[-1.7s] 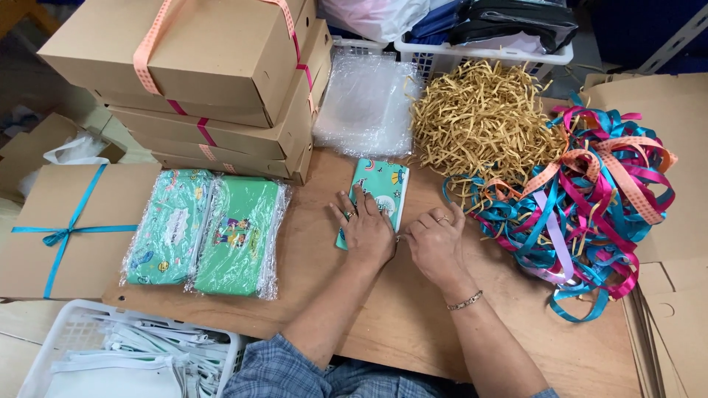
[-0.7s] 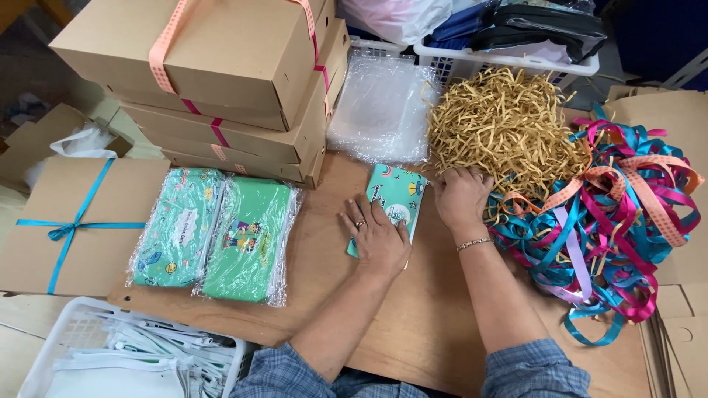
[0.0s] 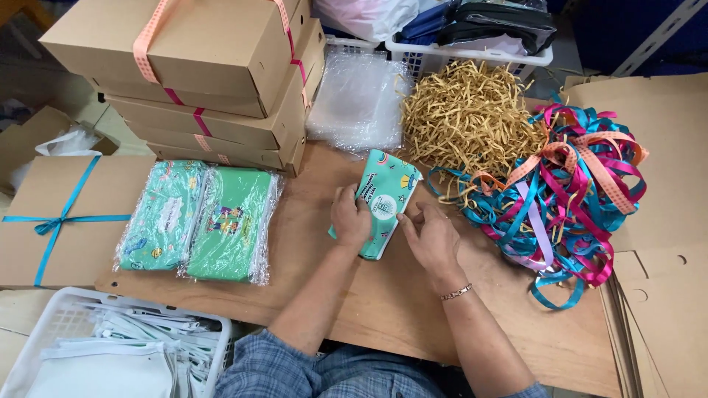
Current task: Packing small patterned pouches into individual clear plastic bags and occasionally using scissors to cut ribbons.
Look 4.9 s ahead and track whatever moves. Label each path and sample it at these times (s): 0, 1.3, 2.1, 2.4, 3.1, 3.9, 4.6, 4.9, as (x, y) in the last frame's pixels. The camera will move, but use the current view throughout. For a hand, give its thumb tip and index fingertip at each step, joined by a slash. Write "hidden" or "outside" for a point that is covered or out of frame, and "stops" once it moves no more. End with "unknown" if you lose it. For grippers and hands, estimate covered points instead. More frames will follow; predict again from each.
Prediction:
teal patterned zipper pouch: (381, 203) (417, 243) (418, 244) (414, 252) stops
left hand: (360, 199)/(358, 187) (421, 241)/(402, 210) (402, 208)/(390, 197) (354, 153)/(362, 155) (338, 132)/(340, 132) (347, 134)/(347, 140) (346, 136)/(346, 144) (345, 129)/(350, 140)
right hand: (398, 218)/(417, 206) (399, 282)/(424, 250) (401, 285)/(428, 246) (408, 239)/(410, 225) (364, 135)/(365, 110) (365, 136)/(367, 126) (358, 140)/(366, 125) (369, 133)/(369, 131)

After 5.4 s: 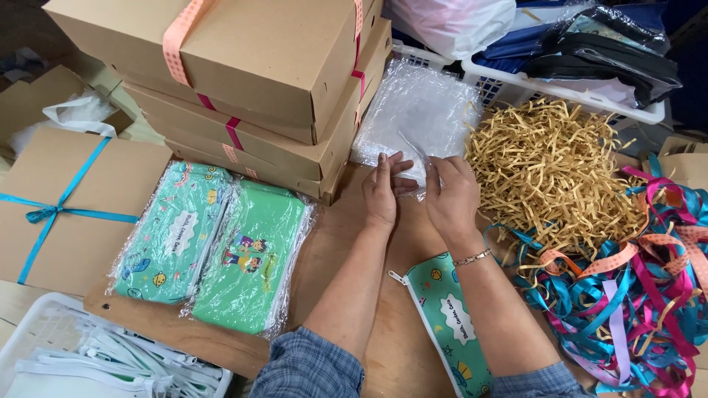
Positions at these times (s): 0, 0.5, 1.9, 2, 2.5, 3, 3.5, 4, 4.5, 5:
clear plastic bag: (420, 133) (466, 173) (452, 257) (452, 257) (456, 264) (456, 268) (461, 268) (457, 265) (456, 269) (484, 257)
left hand: (382, 153)/(402, 154) (376, 150)/(399, 149) (407, 236)/(402, 232) (407, 234)/(401, 232) (418, 250)/(412, 240) (418, 245)/(411, 238) (429, 256)/(420, 248) (408, 236)/(407, 239) (398, 228)/(400, 227) (403, 221)/(400, 216)
right hand: (430, 164)/(428, 161) (488, 198)/(475, 198) (491, 284)/(495, 290) (489, 283)/(494, 288) (492, 285)/(498, 291) (506, 278)/(509, 282) (504, 277)/(513, 276) (513, 276)/(508, 282) (510, 279)/(512, 278) (536, 277)/(544, 275)

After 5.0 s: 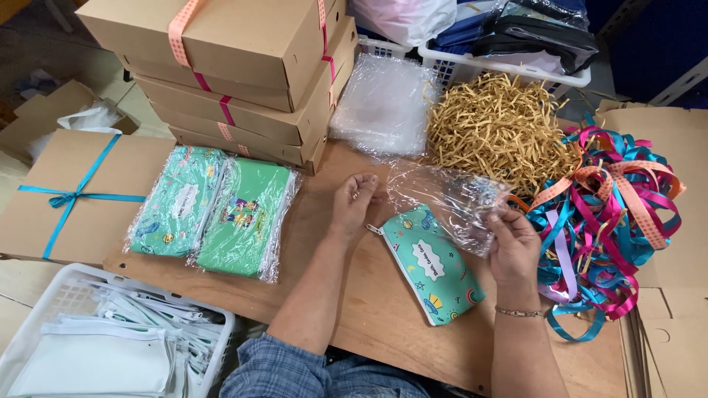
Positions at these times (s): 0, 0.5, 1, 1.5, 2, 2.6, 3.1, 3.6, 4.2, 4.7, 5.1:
clear plastic bag: (447, 202) (402, 185) (414, 196) (426, 190) (423, 192) (424, 196) (436, 194) (439, 199) (395, 177) (374, 184) (380, 243)
left hand: (375, 177)/(374, 176) (406, 210)/(416, 208) (417, 220)/(417, 214) (413, 204)/(411, 208) (419, 204)/(425, 213) (417, 208)/(419, 210) (424, 206)/(427, 220) (424, 212)/(418, 232) (367, 175)/(375, 189) (368, 189)/(358, 181) (376, 256)/(336, 223)
right hand: (490, 213)/(496, 210) (422, 236)/(414, 236) (440, 227)/(439, 232) (451, 224)/(451, 224) (420, 232)/(421, 215) (423, 232)/(424, 232) (420, 235)/(417, 227) (420, 232)/(418, 232) (408, 247)/(411, 251) (430, 258)/(439, 252) (401, 269)/(420, 241)

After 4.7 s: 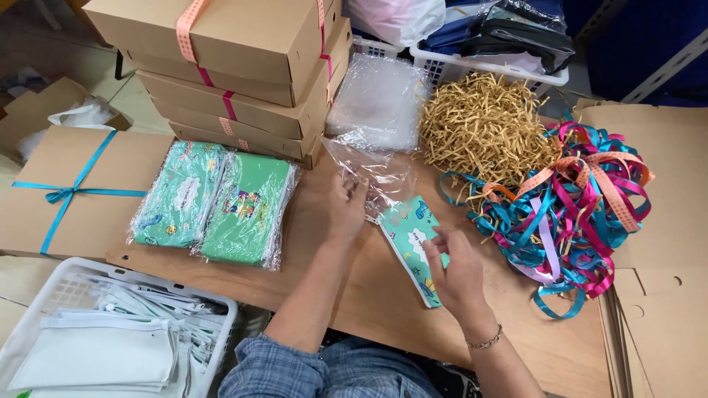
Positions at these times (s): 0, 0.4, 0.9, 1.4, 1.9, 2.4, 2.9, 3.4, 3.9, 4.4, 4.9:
teal patterned zipper pouch: (425, 250) (425, 250) (425, 250) (425, 250) (425, 250) (422, 247) (438, 242) (485, 278) (468, 290) (421, 293) (420, 290)
clear plastic bag: (371, 175) (378, 231) (375, 250) (408, 234) (362, 207) (365, 202) (366, 198) (374, 204) (366, 199) (370, 201) (418, 218)
left hand: (366, 180)/(356, 173) (374, 243)/(336, 212) (388, 251)/(374, 223) (363, 235)/(341, 209) (351, 211)/(313, 185) (417, 274)/(407, 245) (399, 266)/(396, 241) (407, 275)/(391, 261) (390, 241)/(387, 241) (398, 248)/(399, 244) (431, 282)/(431, 278)
right hand: (426, 242)/(434, 237) (398, 255)/(415, 229) (418, 264)/(441, 236) (466, 239)/(464, 234) (391, 267)/(385, 265) (446, 250)/(442, 237) (451, 255)/(461, 247) (500, 297)/(509, 276) (482, 307)/(490, 282) (435, 307)/(437, 286) (434, 302)/(434, 280)

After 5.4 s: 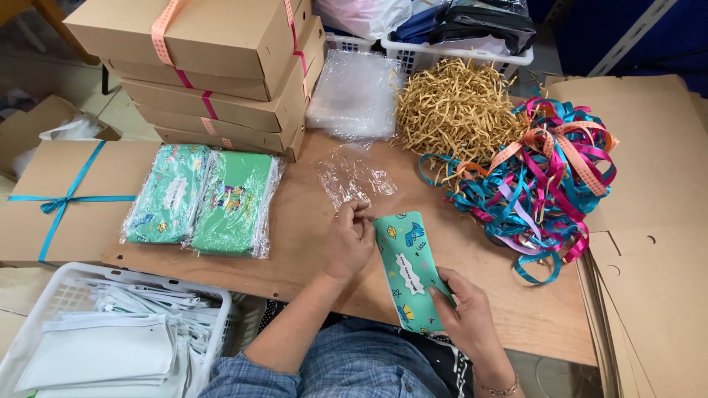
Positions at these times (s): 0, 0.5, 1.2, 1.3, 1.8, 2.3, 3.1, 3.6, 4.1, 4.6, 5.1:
teal patterned zipper pouch: (413, 272) (423, 260) (416, 249) (418, 249) (406, 257) (426, 246) (406, 261) (409, 259) (407, 276) stops
clear plastic bag: (356, 180) (357, 180) (354, 180) (356, 178) (367, 179) (377, 174) (370, 185) (343, 206) (354, 197) stops
left hand: (364, 222)/(366, 205) (361, 206)/(362, 205) (359, 197)/(364, 187) (362, 197)/(367, 188) (381, 207)/(391, 196) (372, 201)/(376, 204) (400, 224)/(404, 217) (404, 226)/(402, 199) (404, 217)/(410, 212) (415, 227)/(422, 224) (402, 222)/(401, 211)
right hand: (430, 288)/(426, 271) (447, 290)/(454, 262) (434, 278)/(445, 248) (436, 277)/(446, 248) (422, 278)/(430, 247) (438, 282)/(460, 260) (421, 281)/(431, 250) (430, 275)/(425, 249) (413, 266)/(420, 235) (418, 266)/(419, 239) (416, 267)/(417, 240)

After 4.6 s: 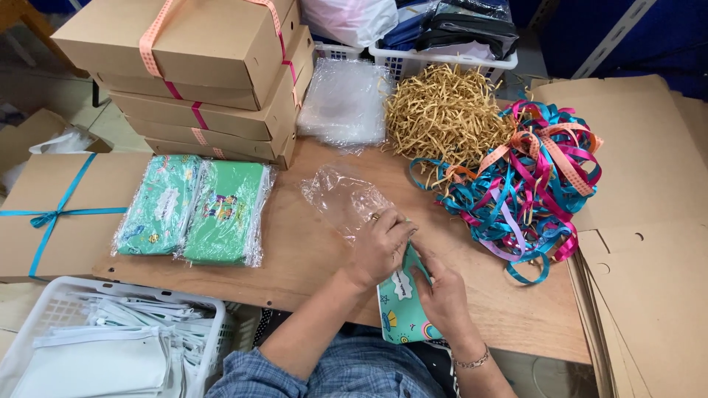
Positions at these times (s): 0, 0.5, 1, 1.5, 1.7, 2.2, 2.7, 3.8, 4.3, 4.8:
teal patterned zipper pouch: (405, 282) (403, 281) (404, 284) (406, 283) (405, 282) (410, 271) (413, 263) (419, 241) (408, 224) (393, 234)
clear plastic bag: (350, 205) (347, 202) (363, 196) (366, 188) (369, 190) (382, 171) (402, 168) (442, 186) (416, 202) (378, 219)
left hand: (408, 229)/(414, 225) (395, 225)/(394, 214) (406, 224)/(408, 222) (398, 232)/(401, 227) (409, 241)/(409, 238) (392, 221)/(371, 215) (385, 228)/(396, 219) (400, 238)/(407, 238) (384, 242)/(382, 229) (379, 250)/(364, 262)
right hand: (412, 268)/(412, 241) (410, 269)/(410, 242) (409, 272)/(407, 244) (414, 268)/(418, 234) (415, 267)/(423, 228) (424, 262)/(430, 228) (432, 251)/(432, 246) (429, 252)/(435, 233) (407, 252)/(409, 248) (419, 231)/(427, 230)

